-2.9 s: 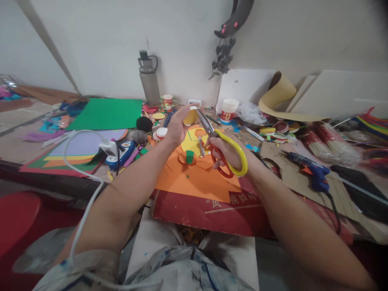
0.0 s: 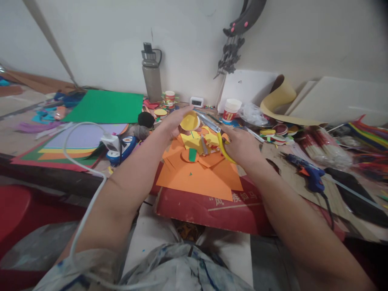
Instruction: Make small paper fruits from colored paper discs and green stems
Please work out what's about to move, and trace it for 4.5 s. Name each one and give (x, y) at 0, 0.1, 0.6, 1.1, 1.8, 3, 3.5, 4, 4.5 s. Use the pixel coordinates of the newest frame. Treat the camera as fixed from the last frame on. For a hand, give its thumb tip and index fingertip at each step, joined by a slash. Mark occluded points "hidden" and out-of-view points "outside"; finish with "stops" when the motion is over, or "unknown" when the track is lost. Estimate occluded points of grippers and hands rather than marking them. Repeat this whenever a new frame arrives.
large scissors with yellow and red handles: (221, 135) (221, 135) (221, 134) (220, 134) (220, 134) (220, 135) (220, 136) (219, 135) (235, 125)
left hand: (195, 98)/(199, 112) (196, 100)/(199, 113) (197, 104)/(199, 114) (198, 105)/(201, 114) (197, 107)/(200, 116) (197, 109)/(199, 119) (197, 108)/(200, 118) (197, 108)/(199, 119) (198, 100)/(204, 113)

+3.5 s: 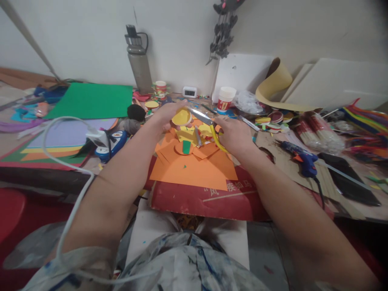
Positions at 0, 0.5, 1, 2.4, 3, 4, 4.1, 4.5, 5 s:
large scissors with yellow and red handles: (213, 126) (213, 126) (229, 113) (218, 120) (217, 121) (264, 147) stops
white-rimmed paper cup ring with yellow disc: (181, 116) (180, 116) (187, 111) (184, 109) (183, 110) (190, 111) (190, 110) (190, 109) (202, 107)
red patterned paper cup ring with yellow disc: (206, 134) (206, 134) (206, 134) (206, 134) (206, 134) (206, 134) (206, 134) (206, 132) (214, 110)
left hand: (188, 98)/(192, 109) (188, 98)/(192, 110) (189, 88)/(197, 103) (180, 82)/(192, 97) (177, 81)/(193, 95) (186, 100)/(196, 99) (186, 100)/(197, 98) (184, 100)/(197, 95) (201, 107)/(206, 94)
right hand: (224, 132)/(214, 124) (224, 132)/(215, 126) (216, 129)/(218, 114) (223, 125)/(217, 116) (222, 127)/(216, 118) (221, 133)/(209, 115) (215, 138)/(200, 116) (209, 138)/(200, 121) (209, 117)/(213, 101)

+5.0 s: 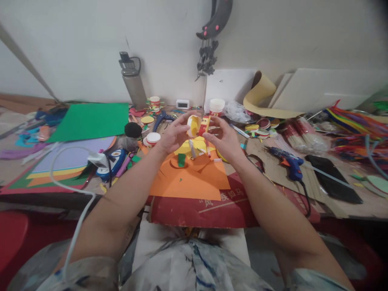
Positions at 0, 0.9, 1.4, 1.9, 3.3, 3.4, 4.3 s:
white-rimmed paper cup ring with yellow disc: (193, 125) (199, 127) (201, 127) (201, 129) (204, 125) (204, 126) (201, 131)
left hand: (192, 126)/(196, 113) (199, 135)/(202, 119) (201, 137)/(203, 119) (206, 128)/(203, 118) (206, 132)/(199, 123) (206, 132)/(200, 124) (206, 131)/(204, 126)
right hand: (200, 133)/(204, 117) (197, 135)/(203, 121) (198, 136)/(208, 117) (197, 138)/(204, 118) (200, 136)/(204, 129) (199, 136)/(203, 129) (199, 140)/(205, 122)

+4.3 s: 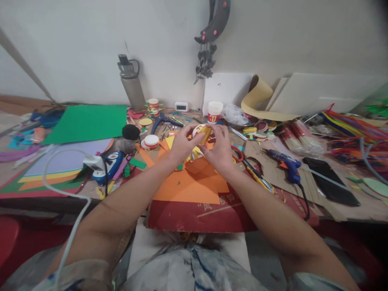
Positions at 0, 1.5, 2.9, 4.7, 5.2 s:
large scissors with yellow and red handles: (249, 166) (249, 166) (217, 144) (210, 137) (196, 144)
white-rimmed paper cup ring with yellow disc: (199, 133) (195, 134) (184, 144) stops
red patterned paper cup ring with yellow disc: (206, 135) (205, 133) (187, 126) (184, 118) (177, 115)
left hand: (205, 133)/(202, 129) (195, 125)/(197, 128) (188, 115)/(185, 123) (179, 109)/(183, 115) (168, 104)/(175, 107)
right hand: (197, 142)/(203, 124) (201, 143)/(206, 119) (224, 153)/(223, 148) (201, 138)/(201, 135) (194, 149)/(196, 150)

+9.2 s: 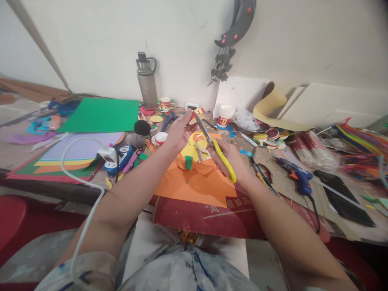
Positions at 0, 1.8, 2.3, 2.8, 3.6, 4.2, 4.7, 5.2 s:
red patterned paper cup ring with yellow disc: (195, 116) hidden (185, 122) (188, 123) (190, 125) (190, 127) stops
right hand: (206, 149)/(208, 153) (217, 148)/(214, 140) (217, 147)/(214, 140) (218, 147)/(217, 140) stops

